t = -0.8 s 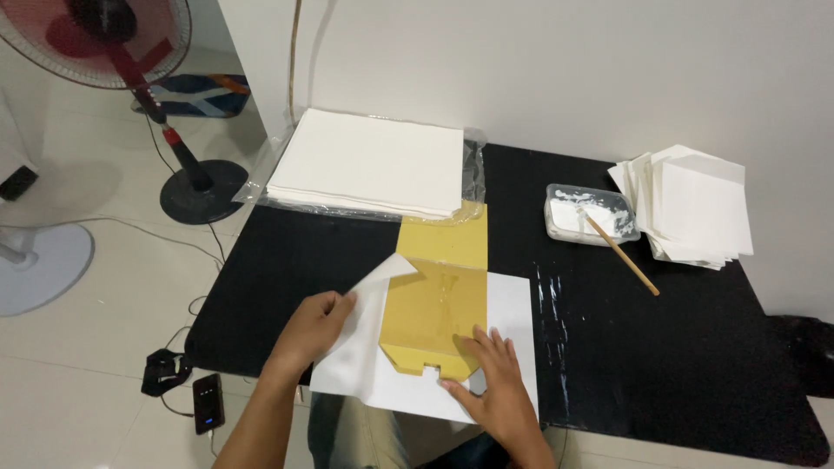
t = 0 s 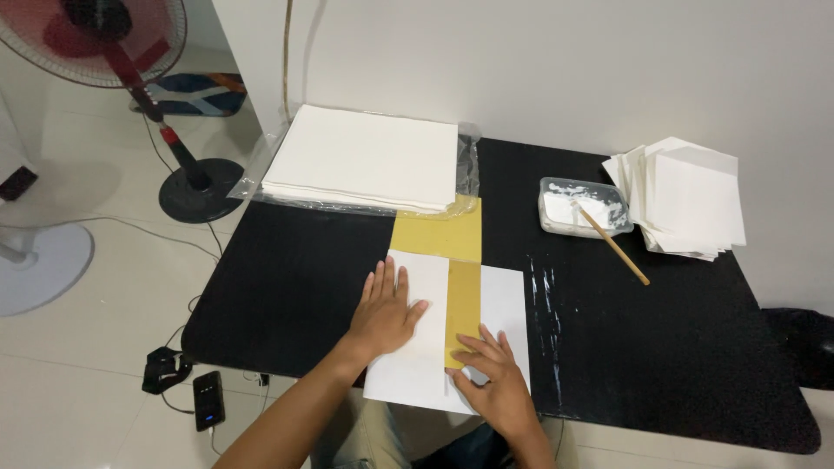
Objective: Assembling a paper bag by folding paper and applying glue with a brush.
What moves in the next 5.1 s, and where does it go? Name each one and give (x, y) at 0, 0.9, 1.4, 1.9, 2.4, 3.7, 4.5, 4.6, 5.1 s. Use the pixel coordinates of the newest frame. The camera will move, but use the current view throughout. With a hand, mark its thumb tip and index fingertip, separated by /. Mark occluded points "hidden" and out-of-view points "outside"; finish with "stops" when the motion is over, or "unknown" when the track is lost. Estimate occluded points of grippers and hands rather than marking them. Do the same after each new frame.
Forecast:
left hand: (425, 302)/(403, 269) (435, 315)/(416, 271) (441, 325)/(417, 278) (443, 362)/(421, 291) (438, 386)/(416, 307) (454, 320)/(457, 284) (457, 338)/(457, 277) stops
right hand: (451, 376)/(451, 360) (451, 381)/(455, 350) (526, 418)/(553, 446) (526, 379)/(543, 374) (516, 351)/(532, 347) (449, 343)/(448, 341) (477, 414)/(477, 382) (476, 426)/(478, 390) (481, 376)/(478, 344)

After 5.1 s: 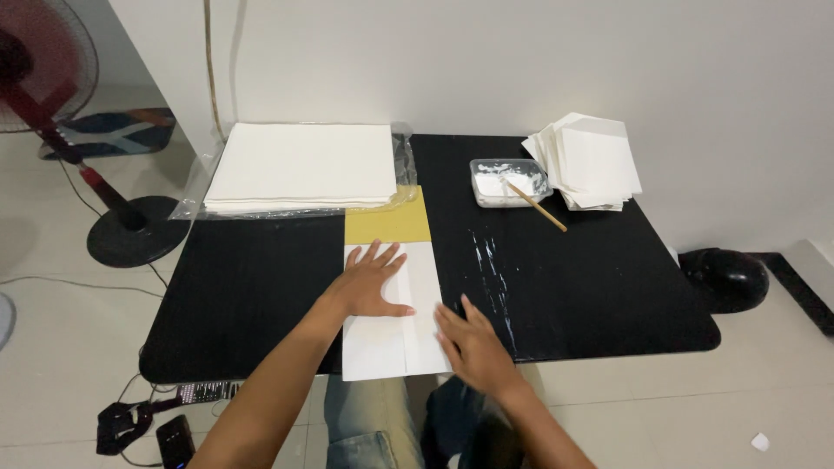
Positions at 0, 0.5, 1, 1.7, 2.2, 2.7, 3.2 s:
white paper sheet: (394, 311) (395, 307) (393, 300) (393, 296) (404, 294) (409, 300) (413, 299)
left hand: (414, 313)/(404, 255) (418, 309)/(402, 254) (414, 301)/(402, 244) (402, 251)/(383, 219) (438, 259)/(434, 234) (465, 291)/(472, 268) (467, 286)/(467, 263)
right hand: (440, 338)/(434, 311) (432, 263)/(427, 247) (445, 351)/(441, 309) (454, 338)/(455, 311) (446, 344)/(476, 311) (478, 324)/(481, 309) (537, 230)/(562, 206)

